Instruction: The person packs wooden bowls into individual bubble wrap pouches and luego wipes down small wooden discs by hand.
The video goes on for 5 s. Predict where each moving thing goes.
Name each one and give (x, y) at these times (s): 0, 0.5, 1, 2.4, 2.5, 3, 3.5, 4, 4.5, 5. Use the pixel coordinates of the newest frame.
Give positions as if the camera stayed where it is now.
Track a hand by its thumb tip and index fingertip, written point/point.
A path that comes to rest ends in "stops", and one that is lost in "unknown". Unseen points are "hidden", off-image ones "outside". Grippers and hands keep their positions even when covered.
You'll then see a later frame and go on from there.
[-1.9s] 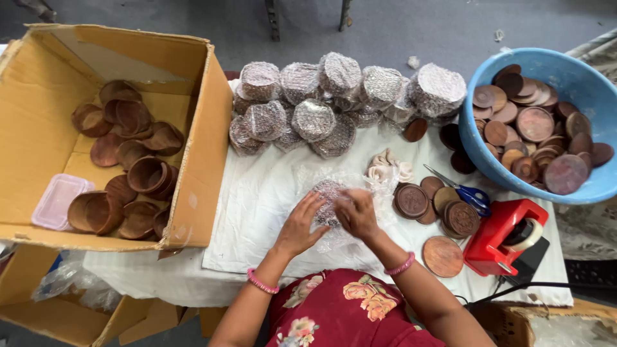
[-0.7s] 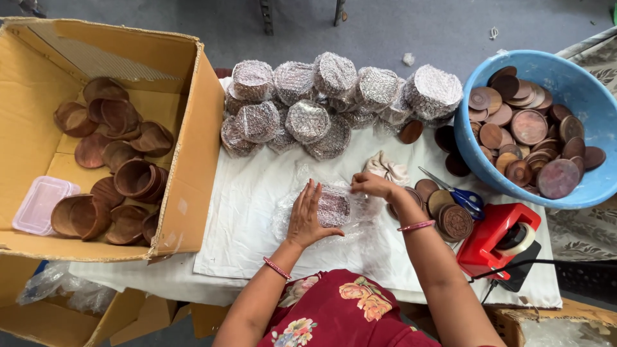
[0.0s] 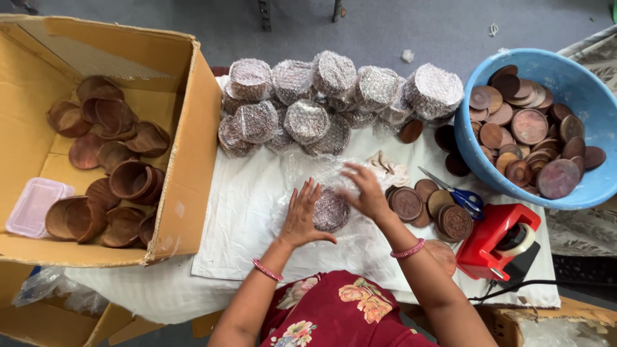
round wooden bowl: (329, 210) (327, 212) (331, 213) (336, 203) (337, 199) (324, 199) stops
clear bubble wrap sheet: (330, 205) (327, 209) (331, 212) (336, 206) (335, 204) (325, 188) (326, 201) (333, 200) (319, 200) (329, 197)
left hand: (336, 244)/(317, 185) (318, 246)/(310, 182) (331, 252)/(314, 193) (328, 224)/(306, 187) (342, 236)/(307, 188) (317, 193)/(302, 185) (271, 194)/(257, 174) (328, 215)/(326, 211) (320, 203)/(322, 186) (319, 189)/(323, 174)
right hand: (339, 194)/(342, 173) (335, 241)/(344, 187) (327, 239)/(355, 191) (356, 211)/(366, 183) (355, 217)/(371, 179) (328, 195)/(346, 188) (381, 181)/(382, 175) (344, 256)/(350, 235) (325, 174)/(323, 157) (350, 158)/(348, 154)

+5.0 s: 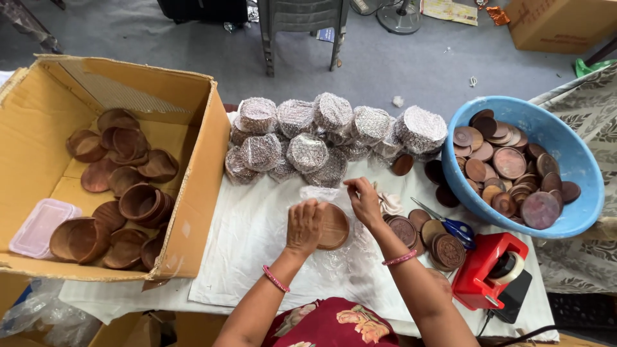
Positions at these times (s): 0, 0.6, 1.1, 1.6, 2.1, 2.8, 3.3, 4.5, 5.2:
clear bubble wrap sheet: (330, 224) (334, 227) (335, 228) (338, 227) (324, 225) (343, 216) (338, 221) (327, 223) (325, 235)
pale pink wiping cloth: (388, 200) (388, 200) (388, 200) (388, 200) (388, 200) (370, 215) (379, 204) stops
left hand: (320, 215)/(324, 201) (320, 220)/(325, 219) (341, 244)/(343, 236) (357, 270)/(343, 222) (330, 237)/(335, 205) (332, 238)/(326, 214) (330, 240)/(325, 209) (338, 247)/(322, 228) (323, 237)/(328, 220)
right hand: (349, 187)/(347, 183) (351, 191)/(353, 190) (352, 258)/(354, 248) (357, 247)/(350, 244) (332, 202)/(327, 190) (378, 195)/(371, 189) (359, 216)/(356, 222) (333, 236)/(330, 223) (342, 247)/(332, 238)

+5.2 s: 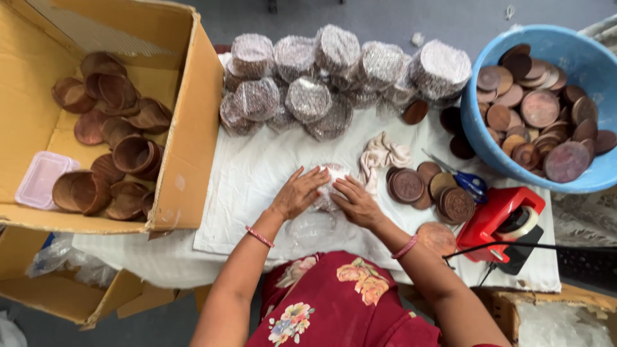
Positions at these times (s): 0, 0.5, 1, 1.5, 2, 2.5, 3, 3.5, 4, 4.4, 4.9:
left hand: (323, 194)/(330, 177) (326, 197)/(330, 196) (328, 221)/(329, 194) (316, 202)/(328, 197) (314, 203)/(329, 200) (335, 193)/(335, 192) (334, 197)/(328, 180) (324, 196)/(324, 194) (325, 192)/(325, 189) (336, 193)/(326, 189) (328, 191)/(323, 187)
right hand: (343, 205)/(333, 196) (323, 239)/(309, 231) (342, 200)/(338, 192) (353, 220)/(367, 200) (355, 204)/(347, 194) (350, 202)/(343, 186) (342, 205)/(339, 195) (341, 201)/(341, 196) (339, 199)/(341, 190) (339, 175)/(340, 183) (348, 196)/(346, 191)

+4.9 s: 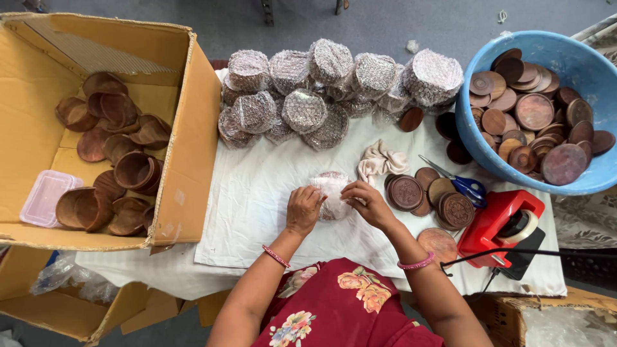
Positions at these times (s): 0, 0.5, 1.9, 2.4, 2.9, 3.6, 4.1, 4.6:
clear bubble wrap sheet: (331, 195) (328, 196) (320, 199) (328, 199) (322, 199) (323, 193) (323, 194) (319, 189)
left hand: (325, 197)/(320, 193) (322, 193)/(322, 186) (330, 186)/(333, 174) (337, 195)/(329, 183) (328, 229)/(321, 186) (326, 217)/(327, 190) (314, 208)/(327, 192) (319, 207)/(318, 202)
right hand: (346, 202)/(344, 196) (342, 199)/(336, 189) (338, 200)/(348, 197) (336, 217)/(350, 216) (334, 221)/(335, 212) (331, 222)/(333, 188) (337, 204)/(331, 182) (333, 200)/(328, 195)

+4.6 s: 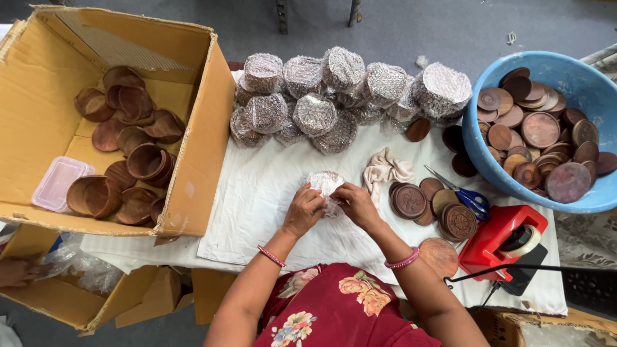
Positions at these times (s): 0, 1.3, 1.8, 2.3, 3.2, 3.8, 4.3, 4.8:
strip of clear tape: hidden hidden hidden hidden hidden (469, 294) (462, 274) (336, 218)
left hand: (323, 210)/(322, 204) (323, 206)/(330, 200) (322, 222)/(331, 207) (323, 219)/(332, 208) stops
right hand: (337, 203)/(332, 198) (335, 216)/(334, 212) (354, 227)/(343, 215) (521, 273)/(522, 276) (514, 279)/(511, 279) (487, 280)/(483, 286) (462, 276)/(460, 277) (339, 221)/(338, 226)

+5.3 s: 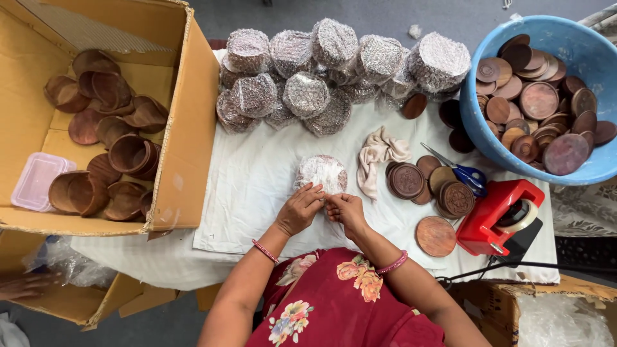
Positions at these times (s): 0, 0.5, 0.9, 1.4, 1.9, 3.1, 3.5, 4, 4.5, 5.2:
strip of clear tape: hidden hidden hidden hidden hidden hidden (485, 261) (452, 253) (339, 179) (335, 171)
left hand: (318, 202)/(321, 199) (321, 203)/(329, 194) (320, 204)/(328, 194) (329, 204)/(327, 196) (324, 206)/(326, 197) (331, 202)/(326, 171) (331, 202)/(326, 170) (331, 201)/(326, 170) (336, 195)/(326, 170) (336, 196)/(331, 173)
right hand: (330, 196)/(330, 203) (332, 201)/(331, 206) (331, 206)/(330, 206) (332, 204)/(347, 200) (513, 234)/(520, 246) (506, 251)/(504, 251) (491, 254)/(489, 259) (454, 249)/(452, 250) (341, 181)/(342, 183) (333, 177)/(342, 165)

